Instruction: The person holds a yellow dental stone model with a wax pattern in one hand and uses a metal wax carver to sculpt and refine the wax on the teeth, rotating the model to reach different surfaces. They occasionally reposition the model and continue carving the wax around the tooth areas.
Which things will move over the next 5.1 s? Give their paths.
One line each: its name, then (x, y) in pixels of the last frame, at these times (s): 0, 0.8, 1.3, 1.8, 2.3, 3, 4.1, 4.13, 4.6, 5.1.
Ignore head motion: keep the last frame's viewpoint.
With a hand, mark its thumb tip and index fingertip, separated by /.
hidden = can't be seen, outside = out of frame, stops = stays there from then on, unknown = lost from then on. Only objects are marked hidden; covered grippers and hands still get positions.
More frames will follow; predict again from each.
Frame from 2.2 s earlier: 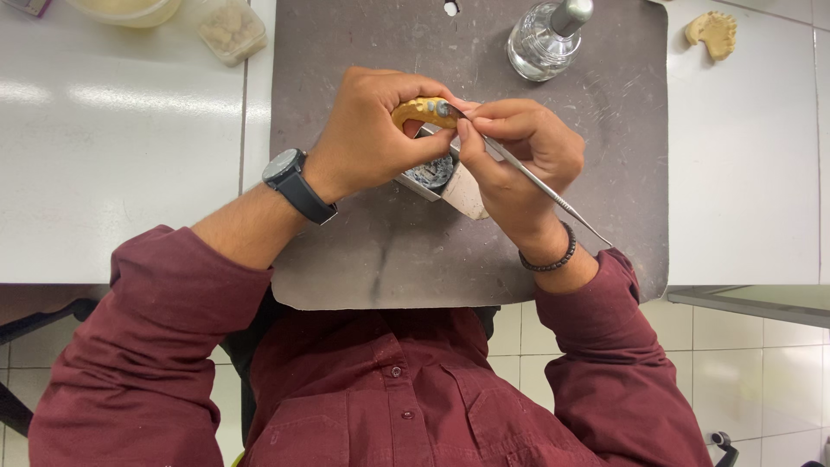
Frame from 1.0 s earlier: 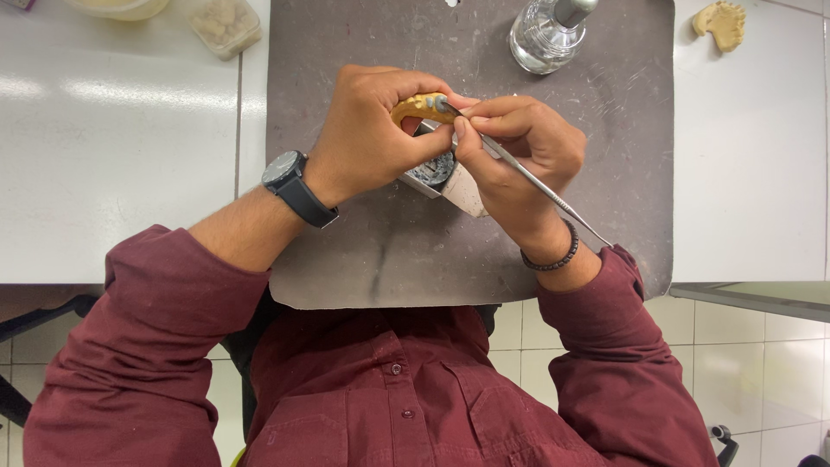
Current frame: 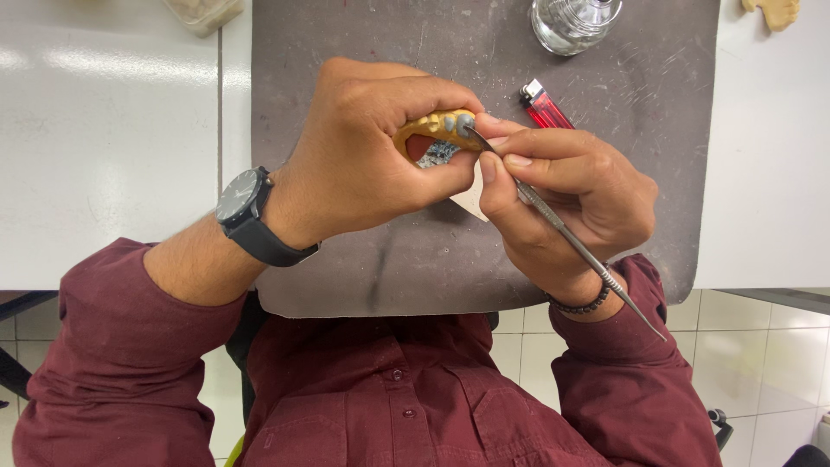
yellow dental model with blue-gray wax teeth: (436, 128) (436, 129) (436, 130) (438, 131) (438, 130) (444, 129) (450, 133) stops
metal wax carver: (565, 232) (568, 230) (569, 232) (569, 232) (570, 234) (574, 223) (597, 217) (609, 214) (663, 201) (595, 186)
left hand: (475, 152)/(476, 117) (474, 151)/(476, 117) (477, 152)/(474, 122) (480, 153)/(477, 124) (478, 153)/(475, 124) (484, 152)/(484, 119) (483, 155)/(488, 118) (485, 156)/(488, 121) (489, 155)/(496, 114) (494, 156)/(495, 110)
right hand: (486, 153)/(520, 164) (488, 153)/(518, 168) (490, 157)/(521, 169) (491, 154)/(523, 166) (492, 154)/(524, 171) (496, 148)/(526, 152) (548, 136)/(577, 135) (564, 132)/(588, 127) (682, 137)/(614, 82) (546, 141)/(574, 126)

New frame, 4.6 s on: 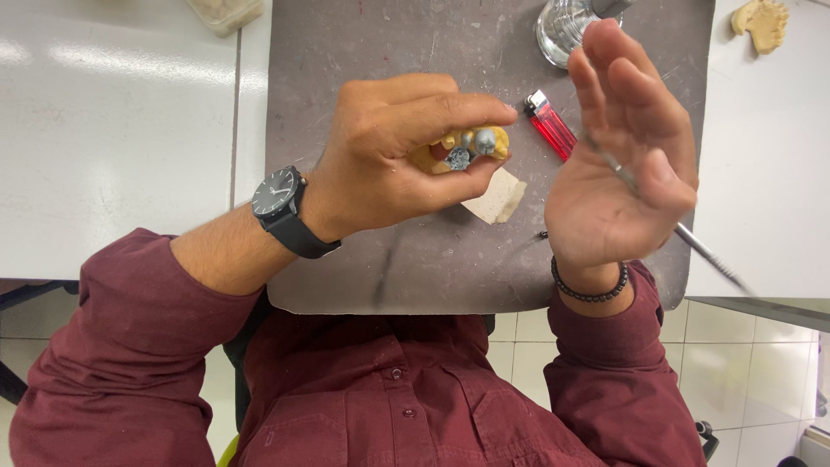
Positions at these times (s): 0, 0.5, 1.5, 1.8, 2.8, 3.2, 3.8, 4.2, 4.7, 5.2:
yellow dental model with blue-gray wax teeth: (460, 143) (456, 140) (456, 149) (456, 148) (458, 135) (456, 130) (438, 65) (431, 71) (434, 99) (426, 101)
metal wax carver: (659, 208) (595, 191) (593, 239) (592, 240) (651, 230) (605, 193) (533, 147) (586, 127) (570, 162) (531, 158)
left hand: (494, 159)/(504, 119) (500, 160)/(502, 115) (502, 170)/(506, 128) (502, 167)/(511, 126) (491, 158)/(497, 118) (486, 150)/(491, 112) (456, 85)/(476, 59) (470, 103)/(462, 57) (475, 119)/(460, 83) (463, 121)/(454, 83)
right hand: (677, 147)/(614, 94) (550, 147)/(577, 134) (521, 169)/(557, 178) (519, 172)/(558, 179) (620, 161)/(588, 115) (555, 127)/(565, 99) (475, 82)/(494, 61) (517, 65)/(503, 48) (509, 90)/(527, 69) (469, 110)/(486, 88)

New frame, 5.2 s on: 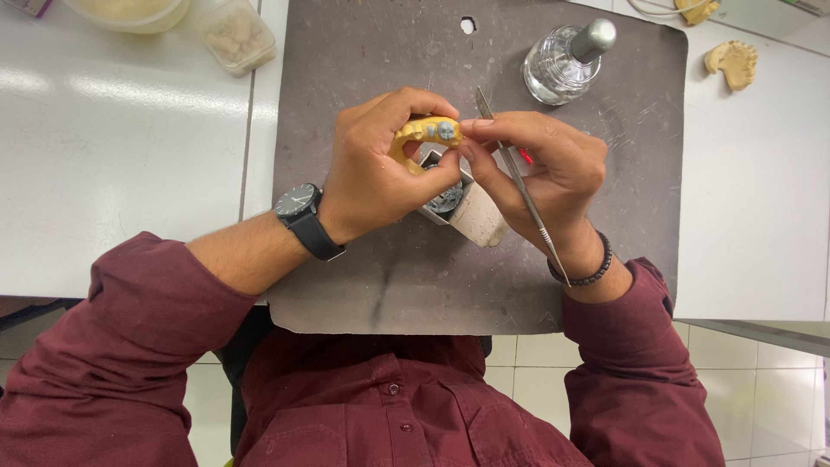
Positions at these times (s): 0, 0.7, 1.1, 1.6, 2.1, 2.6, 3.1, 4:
metal wax carver: (521, 185) (506, 198) (519, 222) (593, 199) (559, 222) stops
left hand: (458, 151)/(449, 117) (466, 158)/(454, 126) (466, 159)/(456, 128) (464, 158)/(453, 127) (471, 161)/(457, 134) stops
right hand: (463, 141)/(479, 121) (459, 146)/(470, 137) (491, 175)/(487, 166) (488, 147)/(510, 143) (468, 162)/(496, 170) stops

